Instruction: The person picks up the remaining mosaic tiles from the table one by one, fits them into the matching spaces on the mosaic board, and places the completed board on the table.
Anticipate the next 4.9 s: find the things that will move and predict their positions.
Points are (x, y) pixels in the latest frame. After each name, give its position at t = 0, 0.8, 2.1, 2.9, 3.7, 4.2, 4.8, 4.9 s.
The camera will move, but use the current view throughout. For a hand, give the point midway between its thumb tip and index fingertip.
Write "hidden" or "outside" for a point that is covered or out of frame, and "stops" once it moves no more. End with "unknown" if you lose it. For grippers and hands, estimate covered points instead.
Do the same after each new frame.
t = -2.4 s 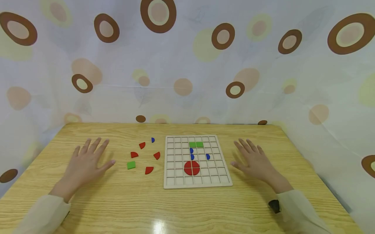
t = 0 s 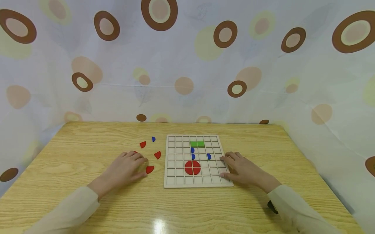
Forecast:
red quarter-circle mosaic tile: (150, 170) (150, 169) (157, 162) (173, 162) (194, 165) (207, 165) (214, 169) (214, 169)
left hand: (153, 166) (154, 168) (161, 162) (177, 162) (197, 165) (209, 163) (216, 167) (215, 168)

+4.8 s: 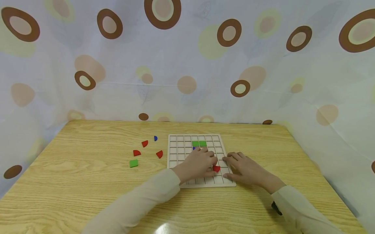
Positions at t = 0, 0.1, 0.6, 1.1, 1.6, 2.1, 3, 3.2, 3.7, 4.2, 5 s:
left hand: (218, 167) (218, 168) (218, 169) (217, 169) (217, 169) (217, 169) (211, 162) (207, 161) (190, 156) (174, 151) (164, 152)

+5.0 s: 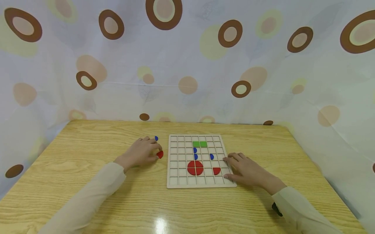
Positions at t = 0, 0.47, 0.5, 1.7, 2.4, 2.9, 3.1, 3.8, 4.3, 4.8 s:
red quarter-circle mosaic tile: (160, 155) (160, 155) (160, 155) (160, 154) (160, 154) (166, 153) (169, 153) (183, 155) (197, 158) (207, 159)
left hand: (165, 152) (166, 153) (166, 153) (166, 155) (166, 154) (171, 152) (175, 152) (188, 155) (201, 157) (211, 158)

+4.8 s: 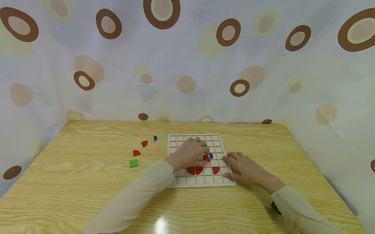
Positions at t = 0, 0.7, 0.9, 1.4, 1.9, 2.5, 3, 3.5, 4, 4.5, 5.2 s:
red quarter-circle mosaic tile: (206, 159) (214, 160) (214, 161) stops
left hand: (211, 158) (217, 159) (217, 159) (217, 160) (218, 160) (217, 160) (218, 160) (217, 160) (217, 159) (208, 156) (186, 154)

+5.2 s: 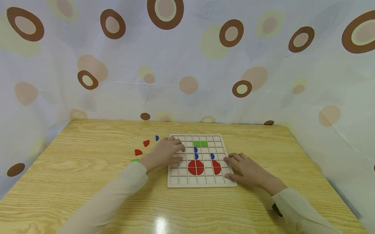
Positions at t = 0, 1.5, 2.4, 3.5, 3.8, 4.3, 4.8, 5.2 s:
red quarter-circle mosaic tile: (138, 152) (138, 152) (138, 152) (139, 152) (140, 153) (140, 152) (144, 151) (152, 152)
left hand: (188, 154) (146, 150) (143, 151) (147, 153) (147, 153) (147, 152) (151, 151) (159, 152)

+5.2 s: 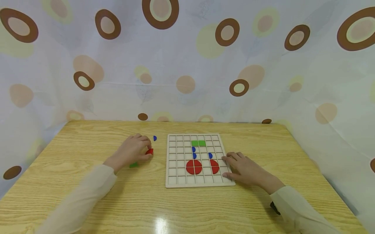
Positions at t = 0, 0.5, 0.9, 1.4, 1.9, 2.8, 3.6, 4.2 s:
red quarter-circle mosaic tile: (150, 152) (163, 154) (175, 157) (190, 159) (202, 161) (206, 162) stops
left hand: (157, 152) (170, 153) (180, 156) (195, 158) (206, 159) (209, 162) stops

